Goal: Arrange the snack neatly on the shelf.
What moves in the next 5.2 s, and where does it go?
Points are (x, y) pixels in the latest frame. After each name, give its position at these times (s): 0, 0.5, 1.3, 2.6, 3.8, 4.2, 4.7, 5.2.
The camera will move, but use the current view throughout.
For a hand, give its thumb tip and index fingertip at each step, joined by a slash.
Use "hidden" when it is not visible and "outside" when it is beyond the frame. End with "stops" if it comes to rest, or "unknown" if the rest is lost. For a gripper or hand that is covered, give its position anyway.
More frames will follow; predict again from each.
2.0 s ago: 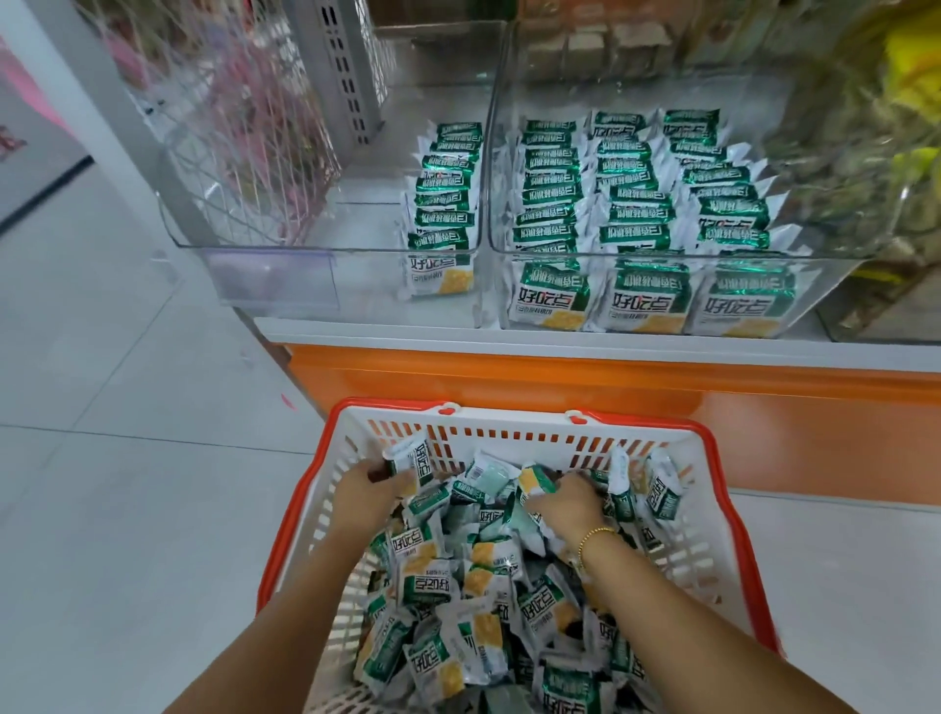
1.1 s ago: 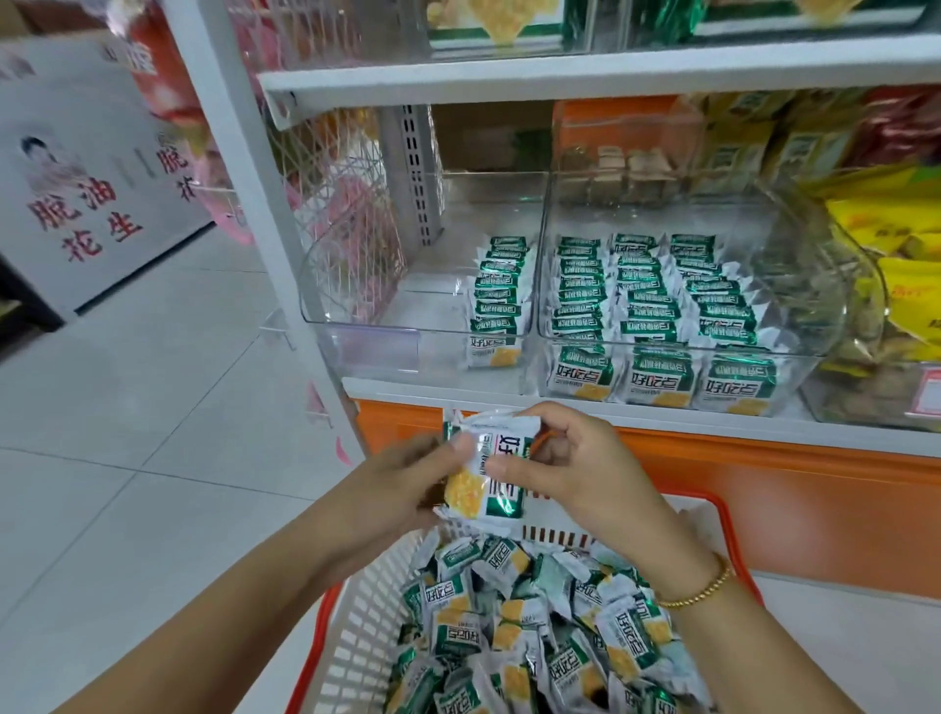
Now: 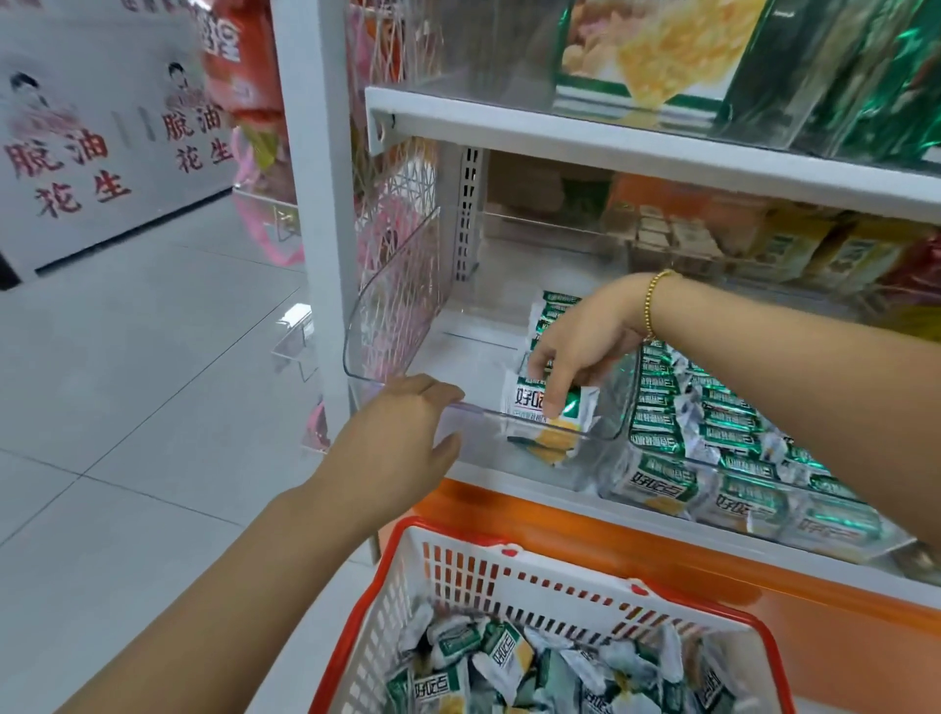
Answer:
pair of green-and-white biscuit packets: (547, 412) (539, 436) (547, 449) stops
pair of green-and-white biscuit packets: hidden hidden hidden (639, 665) (566, 577) (543, 484) (465, 294) (481, 297)
left hand: (466, 418)/(471, 372) (468, 421)/(474, 367) (463, 423)/(472, 366) (516, 671)/(483, 670) (565, 570)/(567, 575) (572, 547)/(555, 473) (454, 328)/(406, 268) (436, 369)/(434, 397)
right hand: (547, 416)/(542, 406) (531, 420)/(503, 392) (541, 453)/(512, 431) (646, 683)/(658, 654) (609, 610)/(608, 594) (555, 533)/(595, 447) (460, 329)/(456, 268) (485, 312)/(492, 275)

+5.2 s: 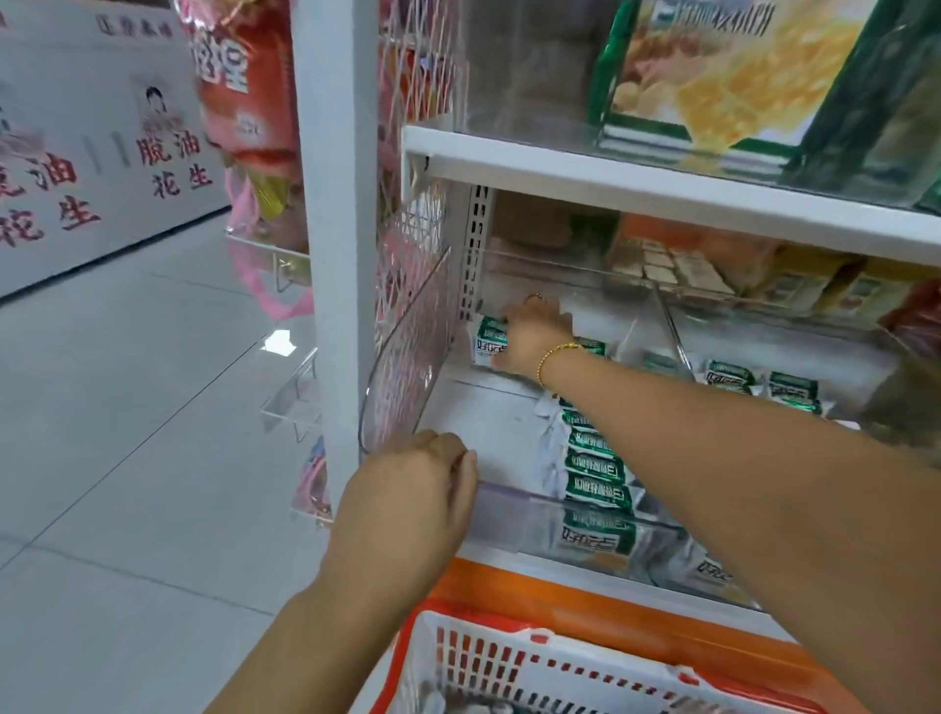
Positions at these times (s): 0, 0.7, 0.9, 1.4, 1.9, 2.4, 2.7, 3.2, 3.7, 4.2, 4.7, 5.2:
pair of green-and-white biscuit packets: (493, 340) (518, 352) stops
pair of green-and-white biscuit packets: hidden hidden hidden hidden outside outside outside outside (615, 709) (611, 580) (492, 355) (508, 375)
left hand: (469, 445)/(465, 476) (471, 467)/(474, 437) (481, 492)/(478, 486) (519, 675)/(497, 672) outside outside outside outside outside/(588, 679) (635, 651)/(600, 526) (471, 495)/(467, 452) (463, 498)/(472, 431)
right hand: (501, 359)/(505, 318) (540, 356)/(549, 316) (532, 345)/(556, 349) (617, 699)/(626, 673) outside outside outside outside outside (640, 670)/(560, 488) (491, 388)/(502, 349) (523, 400)/(532, 346)

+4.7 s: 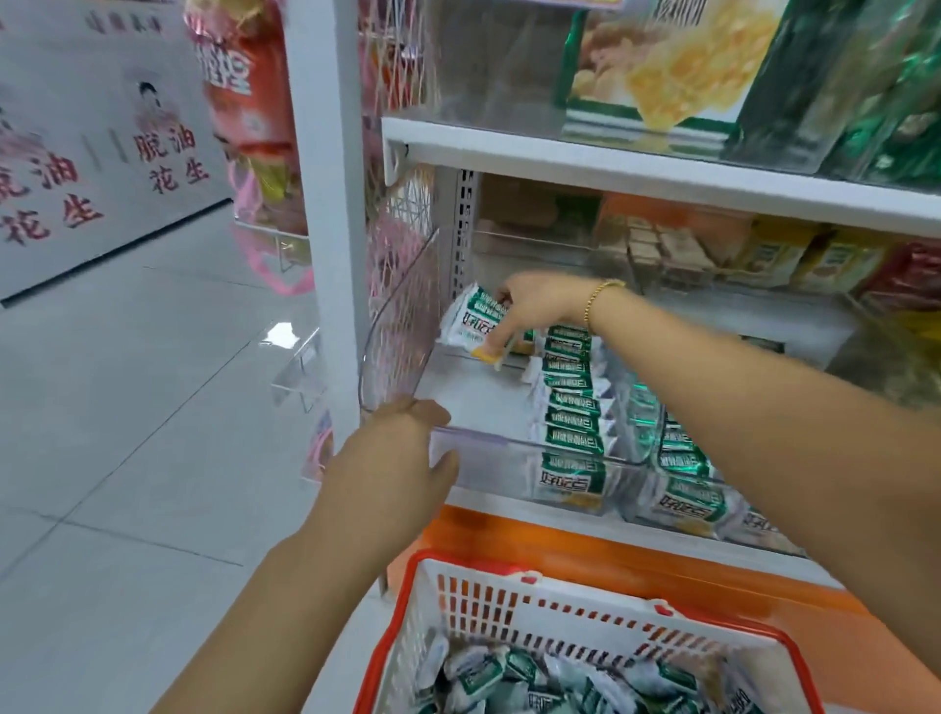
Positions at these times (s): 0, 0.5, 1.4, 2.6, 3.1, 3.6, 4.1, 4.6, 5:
pair of green-and-white biscuit packets: (478, 324) (496, 345) (500, 352) stops
pair of green-and-white biscuit packets: hidden hidden hidden (556, 705) (564, 642) (602, 645) (554, 454) (469, 360) (492, 380)
left hand: (457, 439)/(454, 405) (450, 442)/(457, 385) (530, 559)/(508, 588) outside (534, 661)/(537, 646) (635, 655)/(615, 613) (577, 442)/(515, 394) (469, 426)/(468, 388) (464, 432)/(469, 385)
right hand: (476, 352)/(487, 319) (509, 366)/(517, 318) (565, 580)/(592, 585) outside/(566, 660) (611, 628)/(595, 625) outside/(597, 583) (556, 491)/(539, 422) (476, 383)/(481, 320) (484, 389)/(489, 335)

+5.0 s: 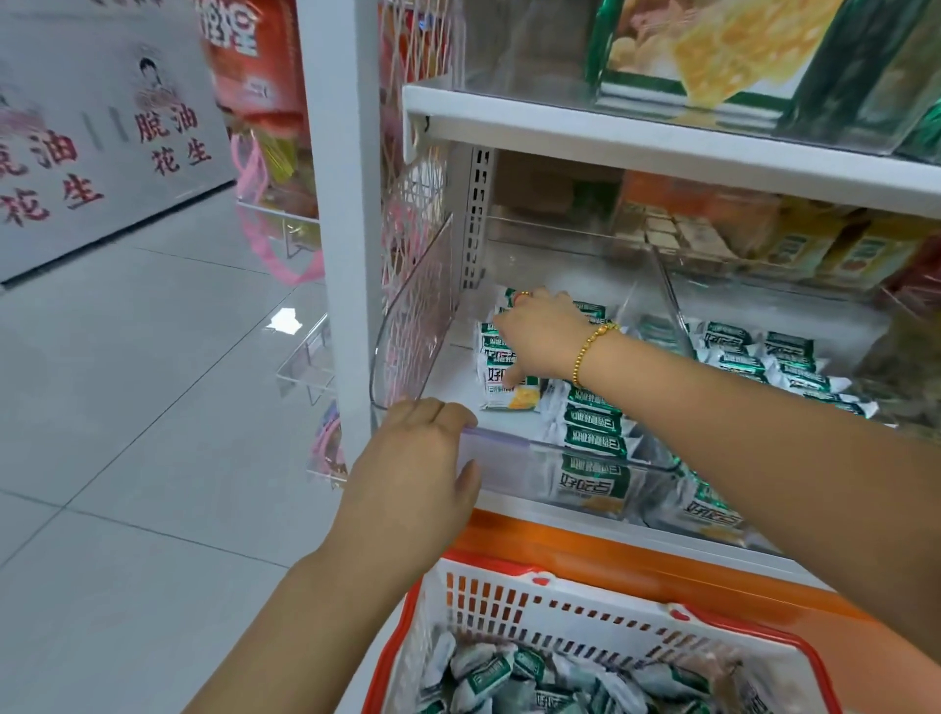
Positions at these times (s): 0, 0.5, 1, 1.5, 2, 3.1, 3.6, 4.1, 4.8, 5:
pair of green-and-white biscuit packets: hidden hidden hidden hidden outside outside outside (565, 410) (503, 390) (500, 392)
left hand: (483, 433)/(488, 382) (487, 432)/(491, 382) (503, 468)/(500, 423) outside outside outside outside/(585, 713) (565, 444)/(496, 357) (476, 483)/(465, 397) (482, 501)/(468, 414)
right hand: (499, 385)/(504, 327) (507, 405)/(475, 337) (530, 359)/(533, 341) outside outside outside (632, 670)/(591, 654) (559, 473)/(536, 376) (505, 414)/(523, 362) (511, 410)/(523, 352)

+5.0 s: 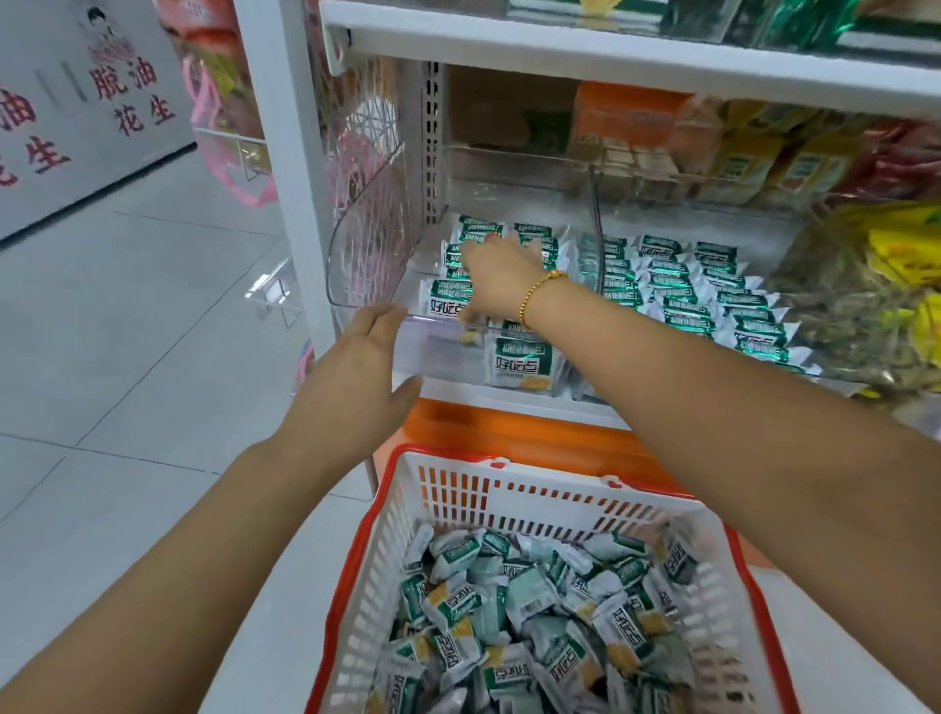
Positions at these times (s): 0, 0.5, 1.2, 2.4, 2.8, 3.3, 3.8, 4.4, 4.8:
pair of green-and-white biscuit packets: (448, 299) (457, 299) (457, 299) (457, 299) (457, 299) (437, 312) (440, 305) (462, 257) (462, 295)
pair of green-and-white biscuit packets: hidden hidden (557, 662) (549, 493) (362, 282) (321, 299) (386, 224) (452, 296) (449, 308)
left hand: (423, 370)/(410, 302) (466, 567)/(446, 585) (474, 650)/(442, 656) (608, 535)/(556, 505) (396, 316)/(370, 278) (347, 329)/(321, 282) (410, 267)/(386, 196) (443, 312)/(457, 266) (455, 331)/(434, 299)
right hand: (458, 312)/(468, 264) (557, 548)/(576, 550) (568, 693)/(564, 611) (550, 490)/(572, 466) (465, 276)/(465, 273) (462, 323)/(450, 321) (439, 314)/(448, 285) (493, 274)/(484, 282) (478, 291)/(462, 280)

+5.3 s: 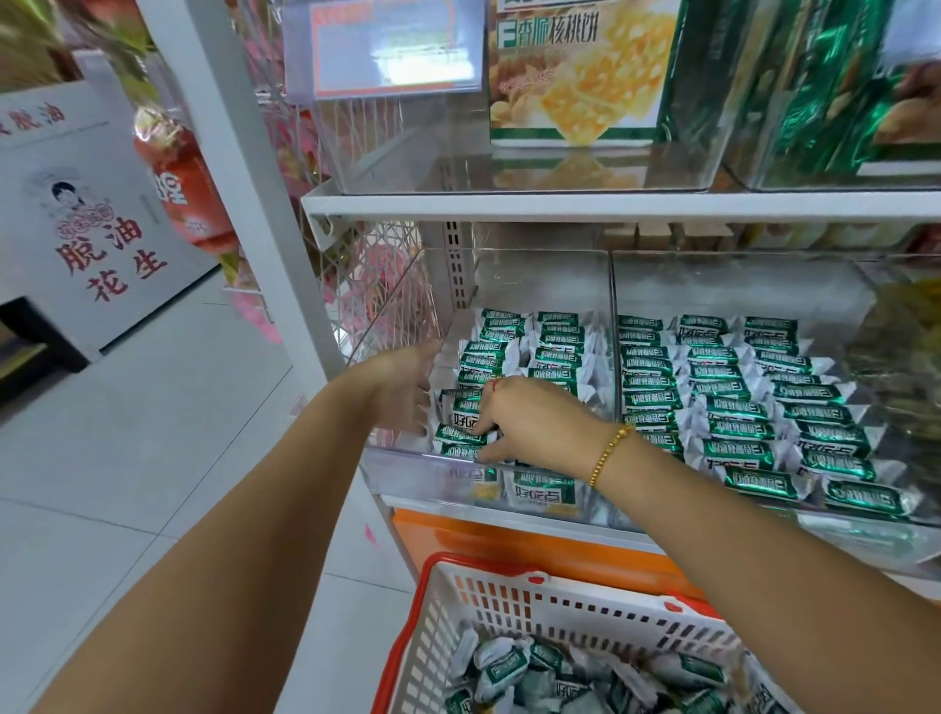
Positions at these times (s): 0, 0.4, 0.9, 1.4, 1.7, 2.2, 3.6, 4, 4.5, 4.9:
pair of green-and-white biscuit packets: hidden hidden hidden hidden outside outside (559, 649) (407, 441) (444, 302) (449, 290)
left hand: (449, 349)/(426, 390) (451, 339)/(471, 392) (501, 393)/(490, 425) outside outside outside (602, 705)/(570, 586) (421, 476)/(397, 394) (421, 415)/(409, 370) (427, 443)/(444, 423)
right hand: (473, 457)/(472, 425) (481, 453)/(494, 434) (527, 553)/(603, 552) outside outside outside (575, 620)/(570, 582) (429, 483)/(376, 392) (436, 326)/(442, 282) (440, 315)/(449, 281)

